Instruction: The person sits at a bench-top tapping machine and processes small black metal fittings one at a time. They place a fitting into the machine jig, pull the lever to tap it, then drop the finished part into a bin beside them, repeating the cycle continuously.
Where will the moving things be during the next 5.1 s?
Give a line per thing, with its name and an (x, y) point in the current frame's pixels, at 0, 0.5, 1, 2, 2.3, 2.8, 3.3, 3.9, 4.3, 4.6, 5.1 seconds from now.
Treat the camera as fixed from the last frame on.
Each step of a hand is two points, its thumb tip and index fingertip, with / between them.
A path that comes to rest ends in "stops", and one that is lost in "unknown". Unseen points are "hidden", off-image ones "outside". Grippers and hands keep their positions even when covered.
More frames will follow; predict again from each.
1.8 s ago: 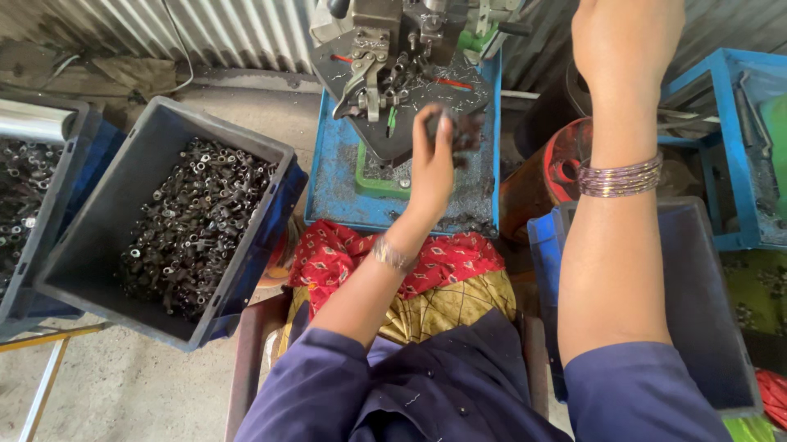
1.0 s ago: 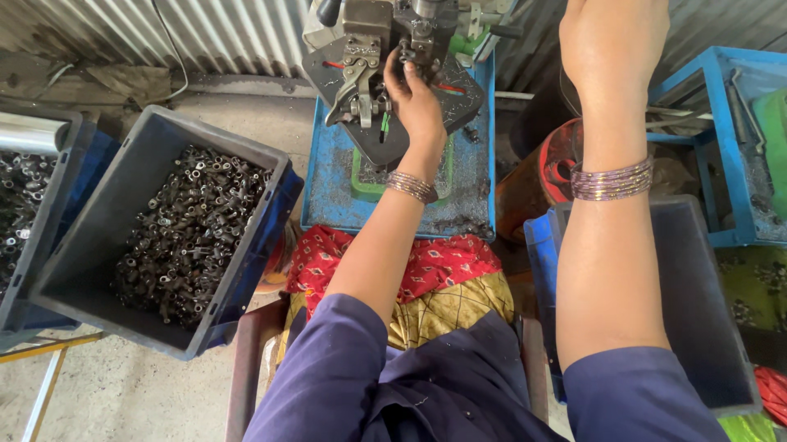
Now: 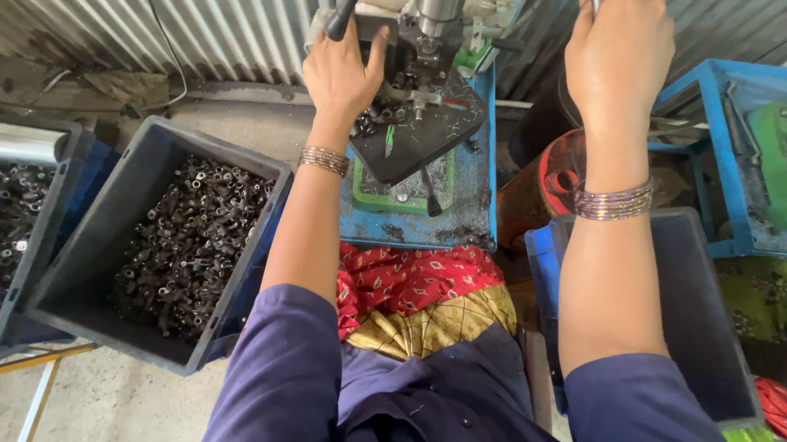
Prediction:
metal feed lever: (595, 6) (585, 3) (581, 6) hidden hidden (578, 4) outside outside hidden hidden hidden
metal jig toggle clamp: (408, 96) (413, 98) (412, 98) (412, 97) (412, 97) (414, 99) (413, 100) (362, 94) stops
small black metal fitting: hidden hidden hidden hidden hidden hidden hidden hidden (405, 89) (545, 150) hidden
left hand: (382, 29)/(351, 7) (388, 30)/(356, 15) (384, 28)/(357, 17) (378, 27)/(357, 21) (378, 28)/(358, 21) (380, 29)/(358, 30) (384, 32)/(361, 38) (423, 86)/(415, 67) (419, 89)/(403, 74) (534, 164)/(524, 128) (413, 128)/(399, 95)
right hand: (589, 4)/(598, 5) (581, 10)/(596, 7) (577, 10)/(586, 17) (575, 7)/(584, 14) (576, 2)/(583, 16) (575, 6)/(585, 6) outside outside/(602, 3) (585, 2)/(590, 8) (586, 7)/(592, 11) (585, 8)/(588, 15)

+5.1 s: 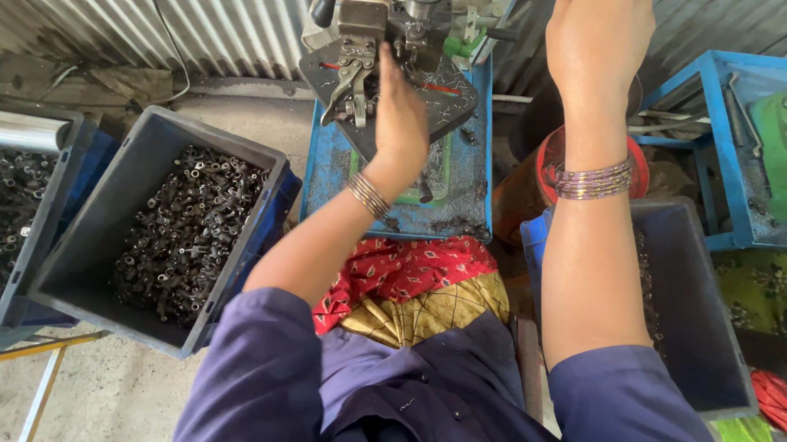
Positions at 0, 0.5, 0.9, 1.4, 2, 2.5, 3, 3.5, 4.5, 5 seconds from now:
metal jig toggle clamp: (353, 82) (353, 82) (353, 82) (353, 82) (403, 88) stops
small black metal fitting: hidden (463, 98) (401, 85) (405, 61) hidden hidden hidden hidden hidden hidden
left hand: (408, 118)/(394, 86) (457, 115)/(450, 98) (412, 74)/(409, 68) (438, 89)/(435, 76) (374, 23)/(346, 7) (381, 23)/(350, 14) (378, 20)/(350, 14) (377, 19)/(351, 16) (375, 18)/(355, 18) (376, 23)/(355, 30)
right hand: outside/(580, 2) outside outside outside outside/(583, 7) (568, 2)/outside outside outside outside/(580, 1) outside

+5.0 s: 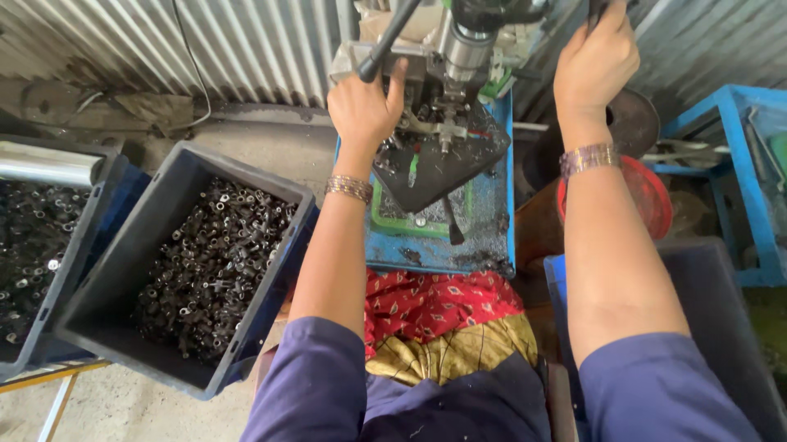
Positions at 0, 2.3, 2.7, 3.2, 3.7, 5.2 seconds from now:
metal feed lever: (595, 12) hidden hidden hidden (606, 36) (613, 30)
metal jig toggle clamp: (434, 128) (382, 119) (382, 119) (382, 119) (382, 119) (434, 123)
small black metal fitting: hidden hidden (405, 137) (420, 185) (418, 112) hidden
left hand: (403, 63)/(381, 68) (401, 146)/(384, 113) (427, 182)/(403, 136) (440, 205)/(440, 182) (427, 113)/(423, 101) (417, 66)/(384, 51)

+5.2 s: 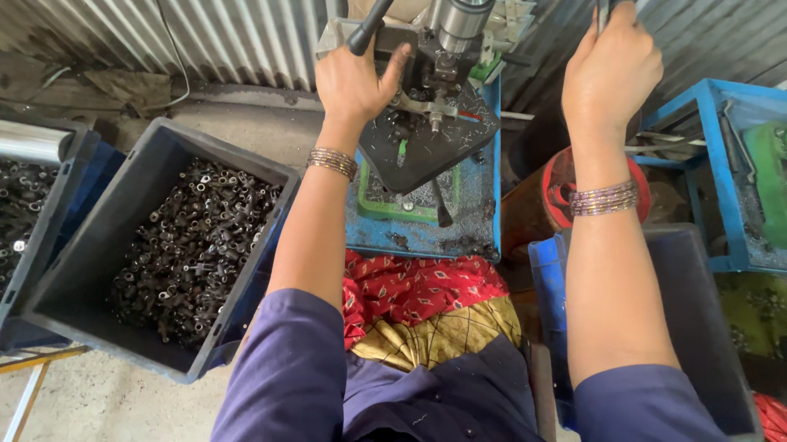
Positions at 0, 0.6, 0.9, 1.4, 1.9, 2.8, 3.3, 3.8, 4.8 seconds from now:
metal feed lever: (603, 15) (600, 16) (599, 18) (596, 18) (593, 17) (588, 19) (589, 6) (609, 10) (604, 16)
metal jig toggle clamp: (423, 107) (425, 107) (425, 108) (425, 108) (425, 109) (423, 109) (423, 109) (374, 101) (374, 101)
left hand: (407, 46)/(373, 30) (402, 44)/(372, 24) (400, 44)/(374, 24) (400, 42)/(375, 23) (398, 43)/(374, 23) (397, 44)/(373, 27) (396, 58)/(362, 53) (427, 87)/(431, 78) (424, 166)/(401, 138)
right hand: (596, 27)/(615, 23) (593, 27)/(615, 18) (593, 27)/(614, 18) (591, 26)/(609, 21) (587, 25)/(607, 16) (585, 19)/(600, 16) (581, 22)/(605, 10) (607, 14)/(618, 30) (601, 16)/(611, 22)

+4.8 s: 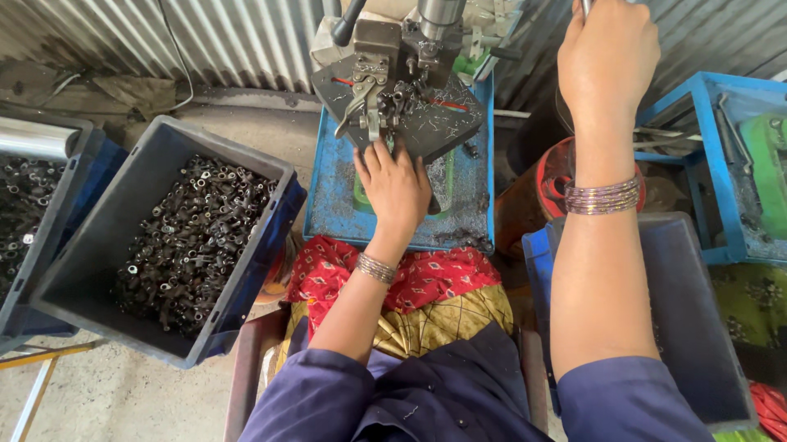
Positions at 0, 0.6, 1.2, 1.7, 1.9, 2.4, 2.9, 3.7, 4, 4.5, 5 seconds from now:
metal jig toggle clamp: (366, 96) (366, 96) (366, 96) (366, 96) (366, 96) (411, 102) stops
small black metal fitting: hidden (381, 126) (447, 110) (413, 90) (414, 73) hidden hidden hidden hidden hidden hidden
left hand: (418, 160)/(394, 133) (403, 157)/(384, 135) (440, 124)/(439, 113) (420, 82)/(414, 78) (425, 81)/(439, 80) (382, 29)/outside (395, 39)/(365, 22) (386, 36)/(367, 24) stops
right hand: (583, 7)/(593, 13) (580, 11)/(589, 11) (584, 9)/(597, 13) (583, 9)/(594, 17) (582, 8)/(593, 17) (586, 10)/(596, 26) (577, 21)/(593, 19) (572, 23)/(595, 8) (570, 21)/(595, 5) stops

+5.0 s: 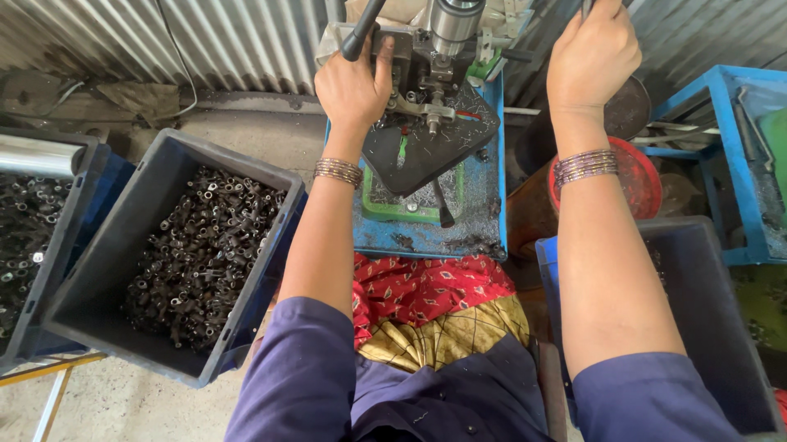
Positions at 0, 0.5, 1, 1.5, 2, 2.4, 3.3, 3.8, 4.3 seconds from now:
metal feed lever: (587, 7) (583, 3) (586, 4) (590, 10) hidden hidden (599, 2) (600, 6) (608, 16)
metal jig toggle clamp: (422, 109) (422, 111) (398, 108) (372, 103) (372, 103) (372, 103) (372, 103) (372, 103) (420, 107)
left hand: (387, 40)/(371, 28) (388, 44)/(371, 41) (381, 74)/(344, 53) (408, 79)/(426, 67) (529, 177)/(522, 152) (390, 132)/(369, 107) (426, 92)/(410, 79) (451, 108)/(439, 88) (397, 45)/(365, 11)
right hand: (579, 19)/(600, 8) (577, 10)/outside (583, 18)/(599, 22) (588, 15)/(598, 21) (596, 13)/(600, 18) (597, 14)/(604, 18) (597, 8)/(607, 26) (597, 12)/(610, 21) (601, 15)/(613, 21)

